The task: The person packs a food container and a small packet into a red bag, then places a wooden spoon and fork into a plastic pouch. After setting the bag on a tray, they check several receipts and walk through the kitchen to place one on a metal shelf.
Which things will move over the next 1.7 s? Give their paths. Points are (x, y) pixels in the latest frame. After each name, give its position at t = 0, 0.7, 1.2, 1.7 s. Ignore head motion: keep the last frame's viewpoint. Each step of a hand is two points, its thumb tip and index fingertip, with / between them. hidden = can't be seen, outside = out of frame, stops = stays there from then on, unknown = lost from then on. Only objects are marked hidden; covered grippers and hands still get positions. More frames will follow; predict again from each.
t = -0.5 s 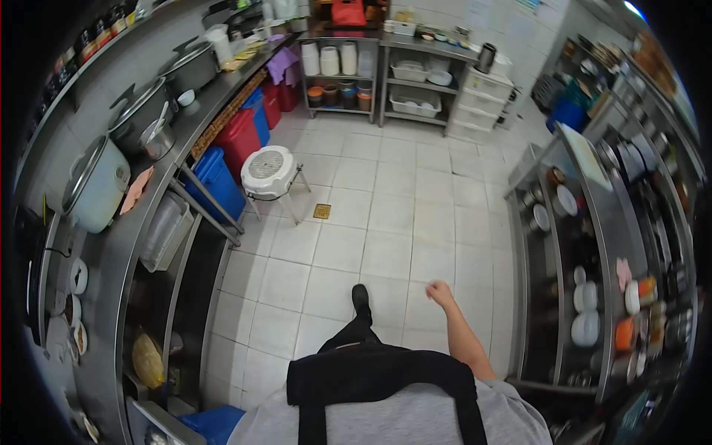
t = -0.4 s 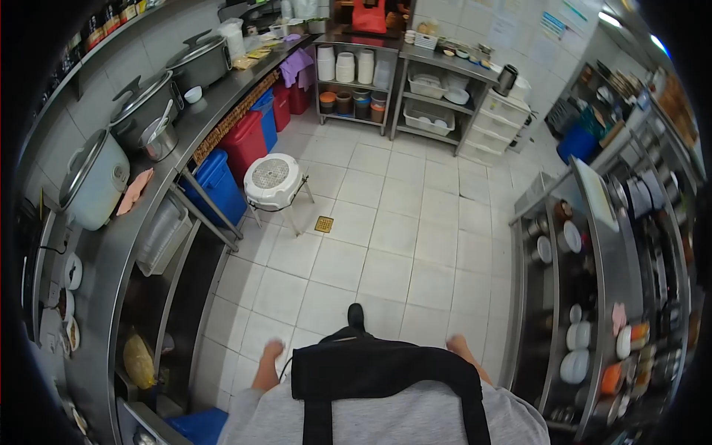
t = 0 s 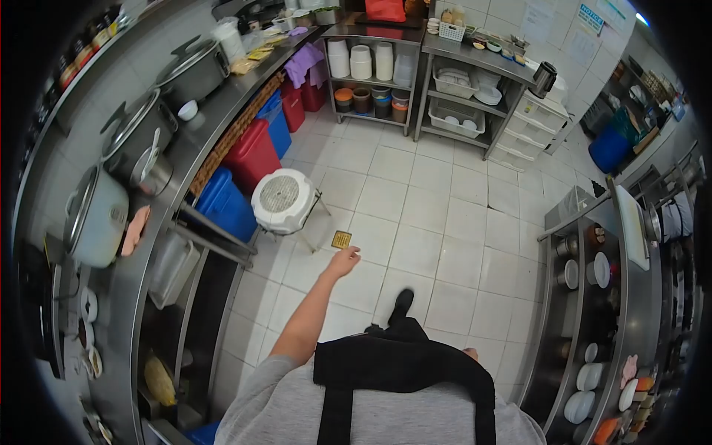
left hand: (357, 256)/(356, 248) (327, 249)/(325, 250) (313, 148)/(310, 152) (310, 115)/(306, 118)
right hand: (462, 351)/(461, 353) (456, 166)/(457, 168) (389, 129)/(392, 132) (330, 42)/(328, 44)

